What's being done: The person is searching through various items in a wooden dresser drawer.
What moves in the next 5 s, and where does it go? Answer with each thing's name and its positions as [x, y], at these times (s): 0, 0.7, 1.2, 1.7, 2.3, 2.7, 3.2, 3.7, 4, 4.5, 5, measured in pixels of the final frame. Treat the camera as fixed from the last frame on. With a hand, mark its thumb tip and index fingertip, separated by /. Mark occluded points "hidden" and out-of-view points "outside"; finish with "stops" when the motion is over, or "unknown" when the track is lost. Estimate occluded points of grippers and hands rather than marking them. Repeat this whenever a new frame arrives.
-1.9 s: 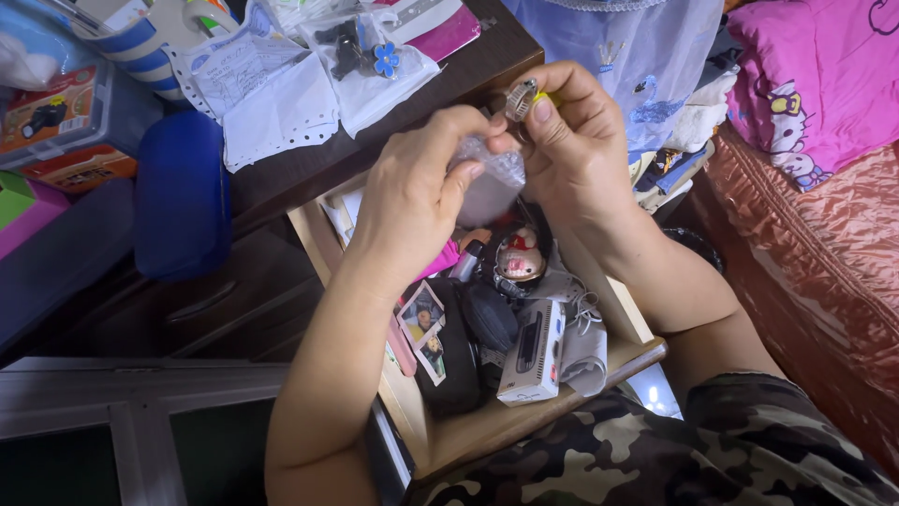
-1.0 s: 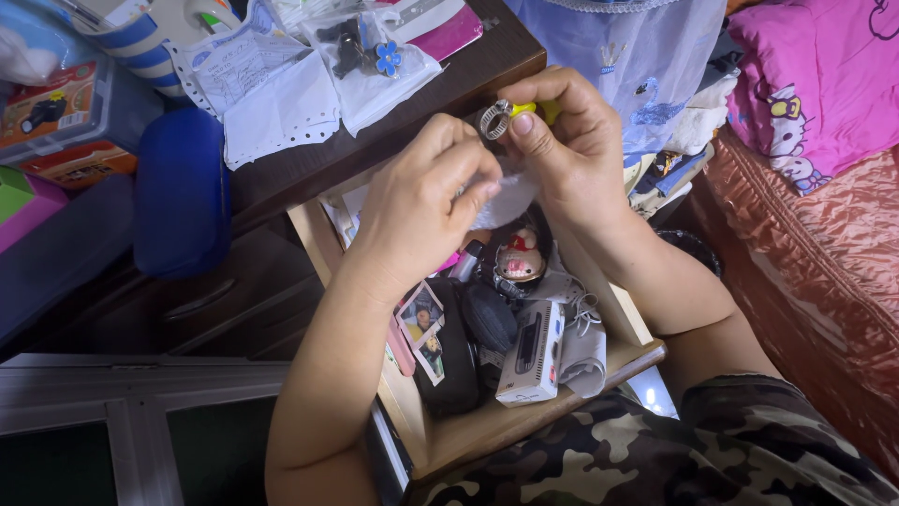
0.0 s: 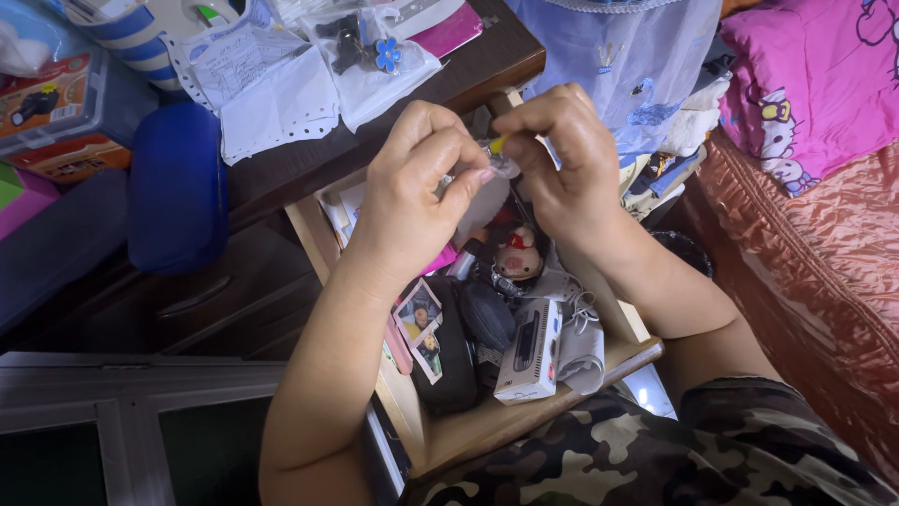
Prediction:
bubble wrap pouch: [485, 194] [490, 213] [487, 203] [476, 205] [476, 202] [480, 200] [473, 201] [477, 201] [476, 206] [471, 213] [460, 192]
metal clamp with yellow tab: [499, 152] [470, 206] [449, 247] [451, 258] [451, 259] [452, 259] [455, 256] [457, 261] [457, 259] [453, 260] hidden
metal clamp with yellow tab: hidden [545, 165] [559, 105] [500, 80] [482, 100] [483, 105] [488, 131] [495, 131] [489, 142] [477, 146] hidden
left hand: [486, 174]/[473, 165] [503, 177]/[480, 170] [492, 164]/[472, 159] [482, 159]/[464, 154] [481, 160]/[465, 152] [479, 158]/[463, 154] [466, 151]/[450, 151] [473, 163]/[458, 161] [476, 165]/[460, 163] [481, 164]/[465, 163] [472, 147]/[444, 134]
right hand: [512, 135]/[509, 131] [501, 152]/[504, 144] [575, 111]/[540, 109] [517, 81]/[501, 49] [518, 100]/[513, 73] [521, 103]/[531, 82] [523, 115]/[525, 121] [524, 110]/[525, 109] [519, 117]/[513, 115] [491, 146]/[505, 109] [477, 156]/[481, 124]

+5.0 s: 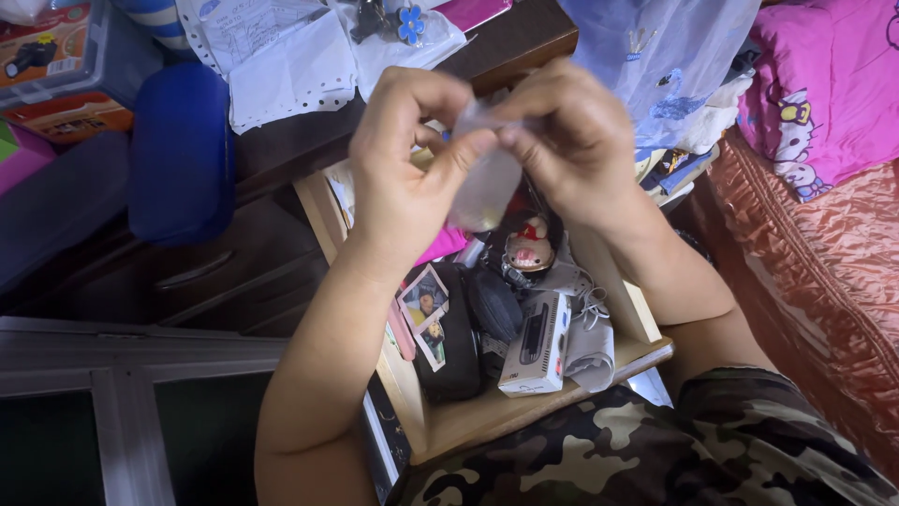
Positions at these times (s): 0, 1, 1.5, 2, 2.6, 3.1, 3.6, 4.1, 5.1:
bubble wrap pouch: [483, 176] [475, 126] [529, 92] [548, 80] [442, 18] outside stops
white remote control: hidden hidden hidden hidden [485, 177] [485, 177] [485, 177] [442, 169] outside
left hand: [495, 128]/[467, 112] [482, 133]/[454, 104] [511, 142]/[496, 132] [498, 186]/[510, 160] [423, 136]/[450, 128] [415, 128]/[442, 118] [392, 127]/[420, 121] [382, 109]/[400, 108] [401, 127]/[420, 118]
right hand: [497, 139]/[505, 105] [491, 196]/[462, 143] [576, 78]/[527, 75] [534, 87]/[536, 45] [492, 33]/outside [522, 63]/outside [493, 209]/[467, 159] [490, 195]/[460, 139] [619, 12]/outside

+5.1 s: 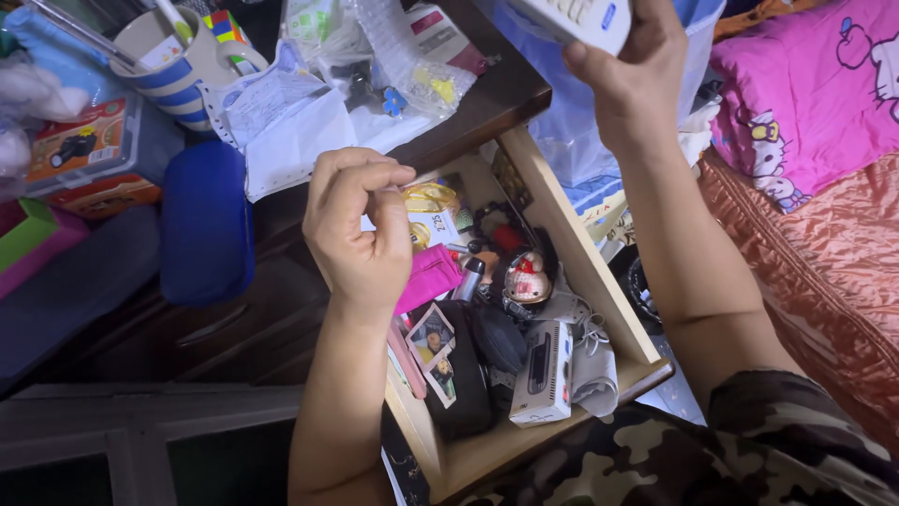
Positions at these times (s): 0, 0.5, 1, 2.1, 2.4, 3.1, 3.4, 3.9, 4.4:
white remote control: [573, 14] [573, 15] outside outside outside outside outside outside outside
right hand: [569, 65]/outside [543, 80]/[632, 12] [589, 46]/outside [659, 16]/outside [631, 26]/outside [616, 26]/outside [595, 23]/outside [464, 13]/outside [412, 8]/outside

